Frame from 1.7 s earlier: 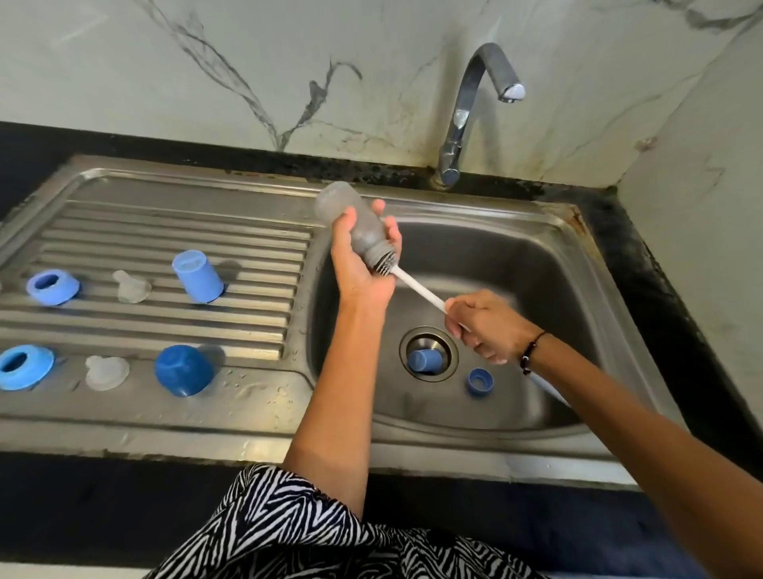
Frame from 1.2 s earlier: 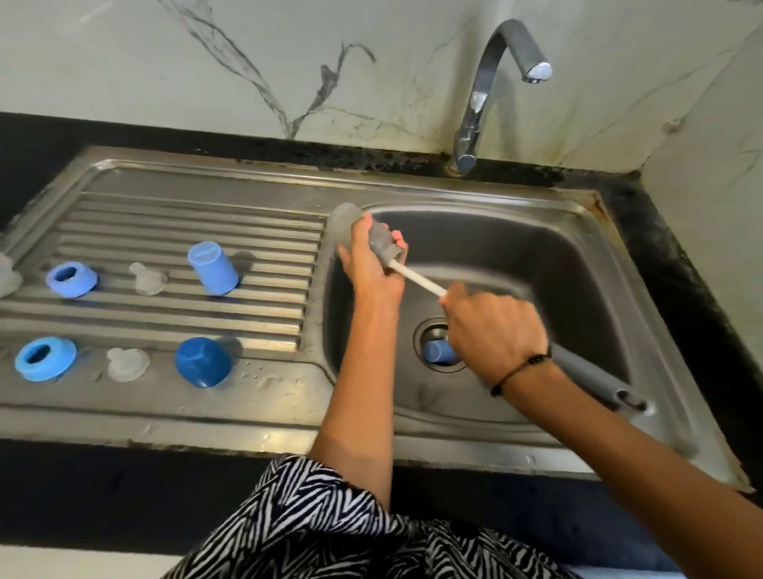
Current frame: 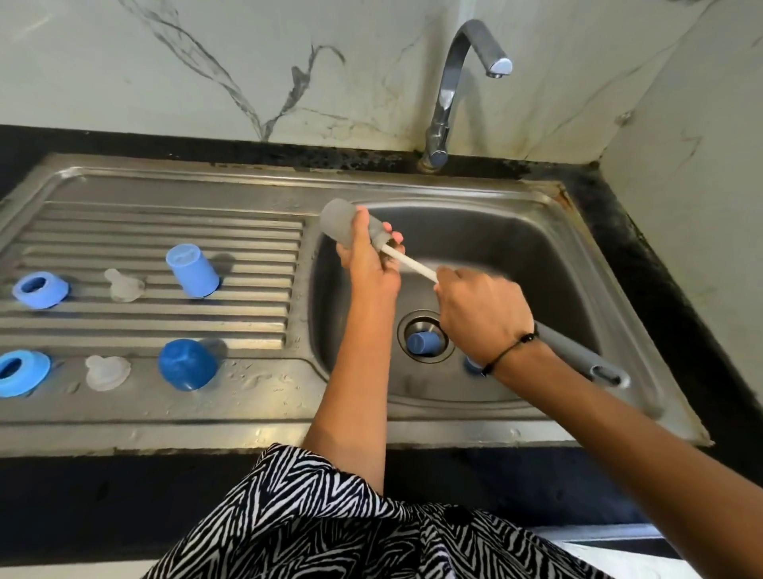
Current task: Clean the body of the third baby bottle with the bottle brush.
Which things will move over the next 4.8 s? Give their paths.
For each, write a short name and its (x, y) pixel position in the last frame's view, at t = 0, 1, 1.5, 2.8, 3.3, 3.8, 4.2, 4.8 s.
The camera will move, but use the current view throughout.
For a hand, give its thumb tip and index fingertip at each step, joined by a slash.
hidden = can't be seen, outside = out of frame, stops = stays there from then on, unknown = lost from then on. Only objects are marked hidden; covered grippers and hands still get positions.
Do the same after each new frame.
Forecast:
clear baby bottle: (352, 224) (351, 208) (364, 208) (351, 204) (345, 233) (342, 225) (336, 221) (360, 213)
white and grey bottle brush: (447, 284) (437, 278) (436, 259) (436, 282) (460, 271) (459, 288) (467, 293) (475, 269)
left hand: (366, 206)/(365, 219) (383, 200)/(364, 198) (394, 208)/(385, 206) (379, 205)/(388, 204) (376, 216)/(386, 220) (364, 211)/(375, 218) (370, 216)/(369, 212) (401, 215)/(391, 213)
right hand: (447, 289)/(452, 284) (432, 276)/(428, 277) (427, 249)/(423, 249) (430, 270)/(417, 278) (460, 269)/(447, 260) (448, 279)/(440, 294) (456, 277)/(448, 276) (468, 255)/(460, 250)

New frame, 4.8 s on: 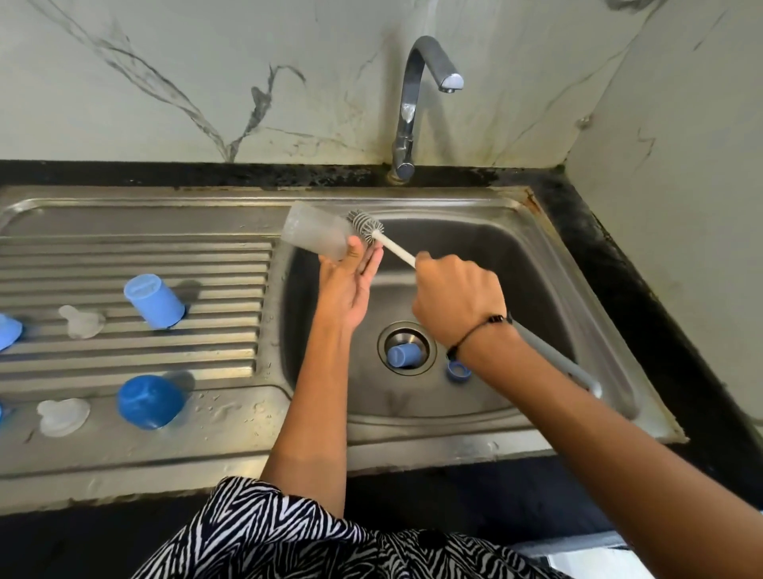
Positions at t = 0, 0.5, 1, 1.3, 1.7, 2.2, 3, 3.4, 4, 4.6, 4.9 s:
clear baby bottle: (325, 232) (328, 235) (318, 239) (335, 221) (323, 233) (316, 216) (312, 218) (318, 215) (328, 216) (313, 226) (306, 237)
white and grey bottle brush: (441, 283) (439, 290) (432, 310) (435, 273) (431, 298) (432, 294) (432, 302) (439, 275) (441, 272) (439, 282) (430, 309)
left hand: (365, 232)/(358, 229) (364, 245)/(356, 236) (351, 241)/(342, 237) (364, 230)/(360, 222) (354, 225)/(360, 222) (348, 227)/(351, 226) (339, 224)/(345, 231) (356, 230)/(356, 220) (359, 230)/(365, 218) (352, 229)/(364, 227) (341, 235)/(360, 234)
right hand: (432, 270)/(425, 264) (432, 278)/(425, 278) (425, 300)/(417, 292) (426, 261)/(420, 260) (430, 292)/(420, 275) (426, 281)/(418, 277) (425, 293)/(413, 263) (433, 259)/(425, 248) (437, 259)/(429, 247) (436, 275)/(426, 259) (422, 306)/(411, 269)

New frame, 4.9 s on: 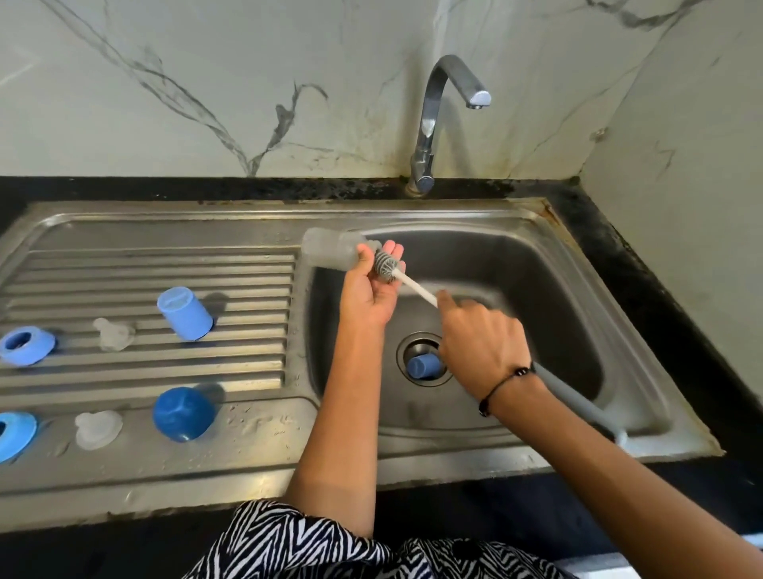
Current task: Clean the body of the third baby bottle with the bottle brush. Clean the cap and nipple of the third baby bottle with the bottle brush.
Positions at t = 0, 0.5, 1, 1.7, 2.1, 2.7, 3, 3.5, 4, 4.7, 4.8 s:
clear baby bottle: (336, 249) (369, 234) (358, 253) (379, 351) (396, 365) (396, 365) hidden hidden hidden hidden hidden
white and grey bottle brush: (460, 320) (452, 281) (463, 316) (506, 344) (518, 332) (530, 326) (510, 290) (488, 291) (478, 295) (470, 292) (471, 294)
blue bottle screw ring: (479, 380) (479, 380) (479, 380) (479, 380) (479, 380) (464, 338) (397, 269) (390, 241) (390, 243) (386, 240) (374, 241)
left hand: (368, 247)/(387, 246) (389, 244)/(408, 248) (389, 257)/(400, 265) (380, 368)/(367, 369) (461, 354)/(446, 349) (468, 328)/(470, 330) (389, 257)/(399, 257) (383, 236)/(400, 233) (400, 235)/(403, 240) (335, 226)/(372, 223) (319, 242)/(365, 226)
right hand: (453, 317)/(440, 280) (429, 268)/(425, 253) (452, 306)/(448, 300) (491, 333)/(484, 332) (505, 320)/(497, 318) (515, 314)/(506, 310) (496, 280)/(487, 290) (472, 282)/(459, 296) (455, 281)/(458, 288) (450, 278)/(452, 293) (447, 279)/(458, 306)

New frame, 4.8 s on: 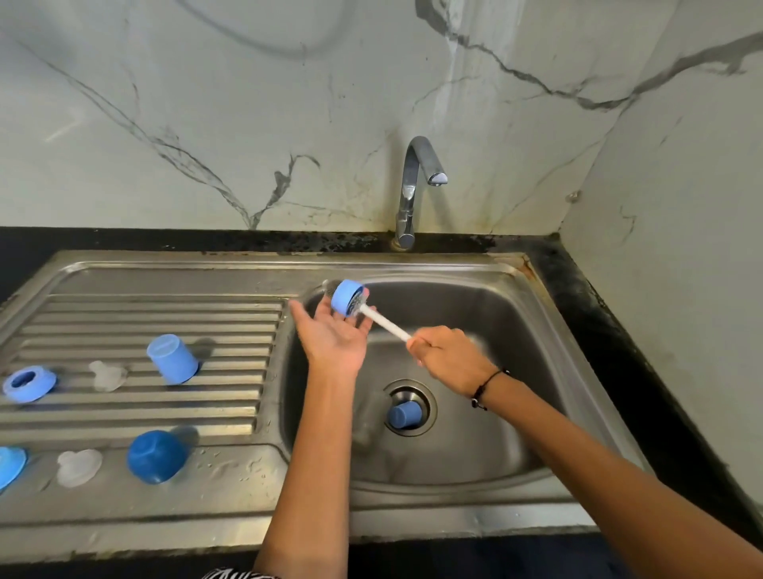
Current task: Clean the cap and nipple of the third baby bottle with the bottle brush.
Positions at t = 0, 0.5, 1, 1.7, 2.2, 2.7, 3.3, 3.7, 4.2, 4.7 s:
white and grey bottle brush: (429, 351) (437, 347) (440, 352) (438, 355) (432, 360) (442, 364) (440, 353) (434, 353) (431, 363) (473, 357)
blue bottle screw ring: (347, 297) (366, 288) (368, 303) (374, 303) (354, 315) (342, 340) (336, 317) (352, 316) (346, 332) (343, 343)
left hand: (295, 298)/(340, 283) (324, 291)/(358, 285) (330, 291)/(364, 287) (336, 299)/(347, 297) (359, 301)/(352, 299) (343, 328)/(342, 331) (329, 301)/(332, 297) (358, 306)/(336, 287) (330, 317)/(342, 320) (322, 326)/(344, 333)
right hand: (408, 336)/(416, 362) (417, 326)/(421, 344) (417, 333)/(425, 348) (418, 335)/(426, 357) (409, 345)/(416, 357) (433, 359)/(423, 355) (413, 339)/(410, 340) (409, 351)/(407, 346) (424, 359)/(412, 353) (455, 348)/(452, 345)

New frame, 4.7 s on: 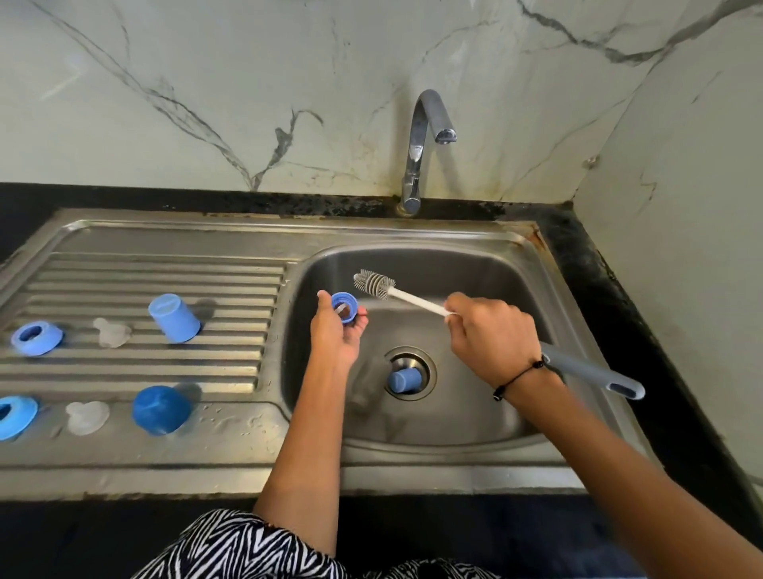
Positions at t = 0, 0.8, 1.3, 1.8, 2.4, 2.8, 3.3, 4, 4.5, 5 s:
white and grey bottle brush: (475, 324) (460, 350) (459, 363) (462, 368) (457, 341) (464, 330) (458, 314) (443, 327) (432, 314) (447, 318)
blue bottle screw ring: (343, 307) (370, 331) (362, 349) (355, 365) stops
clear silicone nipple: (392, 430) (392, 430) (392, 430) (388, 385) (382, 325) (361, 284) (343, 285) (340, 252) (326, 260) (334, 286)
left hand: (323, 290)/(345, 298) (372, 310)/(366, 335) (360, 355)/(342, 343) (404, 405)/(415, 402) (385, 335)/(389, 327) (355, 266)/(373, 269) (340, 277)/(351, 276) (353, 249)/(363, 248) (350, 246)/(350, 247) (359, 275)/(363, 270)
right hand: (456, 314)/(453, 311) (444, 334)/(437, 337) (443, 348)/(439, 351) (442, 352)/(441, 352) (445, 326)/(436, 330) (447, 312)/(442, 319) (445, 315)/(441, 315) (429, 316)/(418, 334) (419, 306)/(405, 320) (423, 325)/(430, 315)

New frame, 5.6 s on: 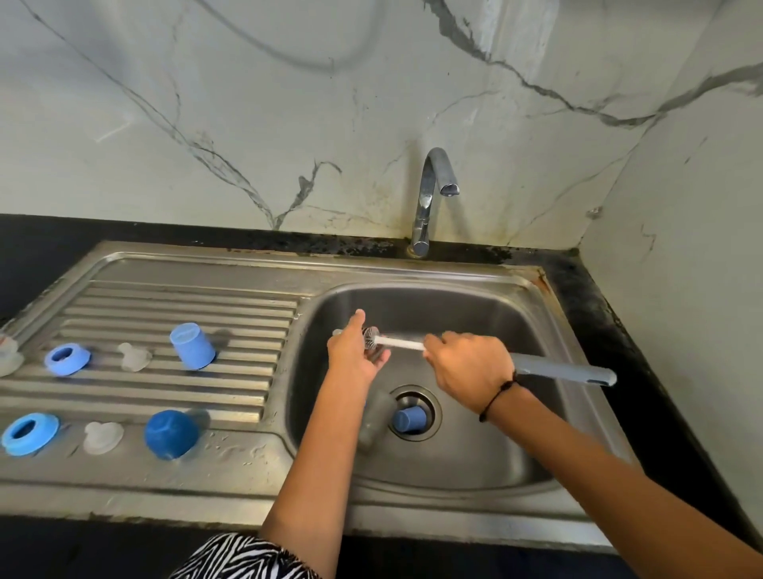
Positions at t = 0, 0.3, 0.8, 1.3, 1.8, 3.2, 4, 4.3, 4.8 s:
white and grey bottle brush: (453, 352) (428, 372) (435, 380) (458, 376) (488, 393) (487, 379) (446, 371) (445, 389) (434, 388)
clear silicone nipple: (346, 335) (335, 318) (342, 332) hidden hidden hidden hidden hidden hidden
light blue bottle cap: (409, 419) (409, 419) (409, 419) (409, 419) (409, 419) (376, 355) (369, 328) (364, 340) (356, 338)
left hand: (366, 314)/(368, 322) (351, 312)/(351, 308) (356, 324)/(356, 323) (354, 328)/(351, 329) (412, 423)/(401, 427) (367, 355)/(374, 344) (365, 321)/(368, 318) (368, 315)/(374, 324) (362, 317)/(363, 321)
right hand: (433, 365)/(442, 356) (415, 363)/(403, 380) (418, 368)/(414, 381) (428, 362)/(431, 376) (458, 377)/(463, 381) (461, 364)/(466, 377) (422, 357)/(428, 370) (418, 370)/(426, 382) (410, 372)/(420, 393)

